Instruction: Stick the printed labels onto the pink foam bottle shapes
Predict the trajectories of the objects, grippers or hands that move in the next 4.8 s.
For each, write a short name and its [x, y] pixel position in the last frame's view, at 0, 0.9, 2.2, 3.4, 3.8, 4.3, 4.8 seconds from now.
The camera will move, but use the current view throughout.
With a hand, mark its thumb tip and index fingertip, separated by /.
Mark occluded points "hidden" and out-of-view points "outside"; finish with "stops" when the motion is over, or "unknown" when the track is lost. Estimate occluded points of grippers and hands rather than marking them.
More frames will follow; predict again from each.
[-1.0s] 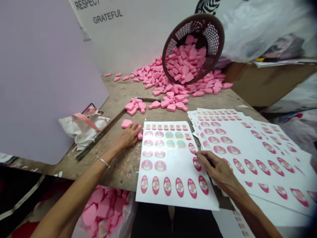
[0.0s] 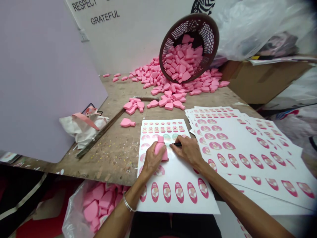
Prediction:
black craft knife: [177, 145] [178, 150] [183, 154] [190, 142] [191, 143] [192, 144] [187, 152]
pink foam bottle: [161, 149] [158, 153] [101, 202] hidden hidden hidden hidden
pink foam bottle: [127, 122] [127, 122] [127, 122] [172, 149] [175, 147] [173, 147] [165, 155]
green printed label: [169, 145] [161, 153] hidden hidden hidden hidden hidden
green printed label: [179, 144] [179, 144] [179, 144] [179, 144] [179, 144] [180, 144] [168, 155]
left hand: [166, 145]/[166, 145] [149, 141]/[165, 146] [110, 202]/[108, 195] [181, 148]/[176, 148] [181, 146]/[178, 146] [181, 143]/[176, 144] [153, 145]/[169, 149]
right hand: [174, 144]/[177, 144] [166, 149]/[168, 144] [173, 159]/[175, 150] [187, 141]/[187, 142] [186, 143]/[188, 145] [185, 143]/[191, 145] [174, 150]/[174, 148]

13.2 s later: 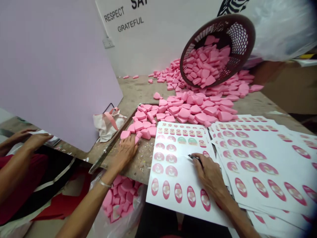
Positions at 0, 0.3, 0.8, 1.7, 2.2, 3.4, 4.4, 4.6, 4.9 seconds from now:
black craft knife: [195, 157] [196, 152] [202, 137] [203, 147] [208, 148] [199, 145] [209, 165] [208, 166] [203, 163]
pink foam bottle: [135, 139] [160, 150] [185, 138] [187, 146] [186, 146] [185, 148] [134, 160] [116, 181] [122, 195]
green printed label: [193, 141] [193, 141] [193, 141] [195, 146] [189, 147] [187, 149] [142, 181] [134, 186] [122, 195]
left hand: [135, 144]/[136, 140] [165, 150]/[164, 148] [190, 133]/[188, 135] [190, 140]/[189, 142] [177, 136]/[189, 141] [181, 142]/[186, 145] [137, 161]/[137, 156] [117, 183]/[119, 173] [134, 141]/[133, 143]
right hand: [195, 159]/[192, 156] [196, 151]/[193, 152] [201, 137]/[201, 138] [197, 146]/[201, 148] [198, 144]/[196, 141] [183, 151]/[192, 136] [198, 165]/[199, 160] [196, 165]/[197, 162] [192, 163]/[193, 160]

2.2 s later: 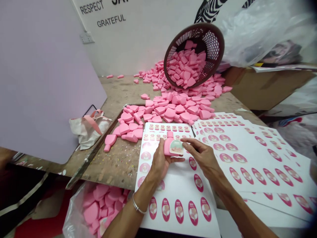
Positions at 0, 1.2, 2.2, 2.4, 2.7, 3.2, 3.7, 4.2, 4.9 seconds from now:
black craft knife: [193, 147] [185, 145] [195, 162] [194, 164] [189, 162] [187, 146] [179, 145] [178, 144] [181, 150]
pink foam bottle: [173, 146] [172, 148] [121, 166] [102, 192] [109, 207] stops
pink foam bottle: [130, 137] [130, 137] [130, 137] [130, 137] [130, 137] [132, 143] [159, 148] stops
green printed label: [176, 147] [174, 149] [131, 187] [122, 195] [109, 207] stops
green printed label: [165, 145] [165, 145] [165, 145] [165, 145] [165, 145] [165, 145] [165, 145] [167, 146] [158, 155]
left hand: [164, 137]/[176, 141] [168, 143]/[173, 145] [125, 166]/[124, 161] [102, 196]/[104, 183] [120, 146]/[120, 147] [138, 140]/[135, 138] [165, 145]/[161, 145] [167, 147]/[164, 145] [148, 141]/[163, 146]
right hand: [184, 143]/[182, 140] [171, 152]/[178, 136] [185, 163]/[185, 159] [183, 164]/[184, 161] [179, 163]/[180, 159] [181, 145]/[182, 147] [177, 144]/[176, 146] [174, 144]/[176, 144] [171, 147]/[171, 144]

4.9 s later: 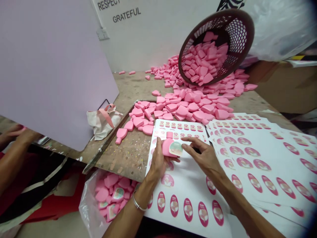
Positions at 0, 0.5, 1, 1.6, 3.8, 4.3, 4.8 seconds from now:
black craft knife: [194, 149] [191, 148] [190, 147] [217, 160] hidden [208, 165] [211, 166]
pink foam bottle: [170, 147] [171, 148] [171, 147] [126, 185] hidden hidden hidden
pink foam bottle: [121, 134] [121, 134] [121, 134] [121, 134] [122, 133] [177, 154] [192, 169]
green printed label: [175, 149] [172, 150] [172, 148] [124, 189] hidden hidden hidden
left hand: [159, 137]/[175, 144] [159, 138]/[176, 141] [176, 145]/[176, 144] [133, 183]/[132, 179] [122, 139]/[121, 137] [182, 156]/[180, 154] [204, 168]/[200, 166]
right hand: [184, 145]/[184, 142] [179, 146]/[178, 142] [180, 145]/[182, 139] [203, 162]/[209, 153] unknown

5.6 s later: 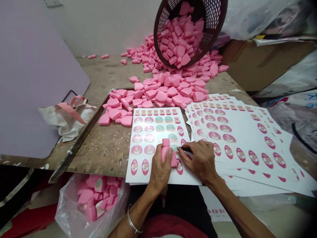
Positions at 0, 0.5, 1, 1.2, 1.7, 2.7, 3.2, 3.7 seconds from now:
black craft knife: [186, 150] [187, 150] [188, 152] [188, 153] [193, 138] [183, 157] [183, 156] [173, 138]
pink foam bottle: [168, 154] [168, 154] [167, 153] [167, 153] [166, 154] [161, 155] [160, 159] [160, 162]
green printed label: [175, 149] [175, 149] [175, 149] [176, 150] [177, 142] [164, 156] [163, 156] [161, 165]
left hand: [171, 148]/[171, 149] [171, 147]/[172, 147] [170, 147]/[171, 149] [171, 148]/[171, 149] [168, 148]/[168, 144] [147, 143]/[168, 146] unknown
right hand: [181, 147]/[184, 147] [183, 148]/[184, 149] [185, 150]/[186, 152] [183, 150]/[186, 151] [180, 138]/[187, 143] [172, 156]/[170, 152] [171, 156]/[173, 150] [158, 147]/[168, 129]

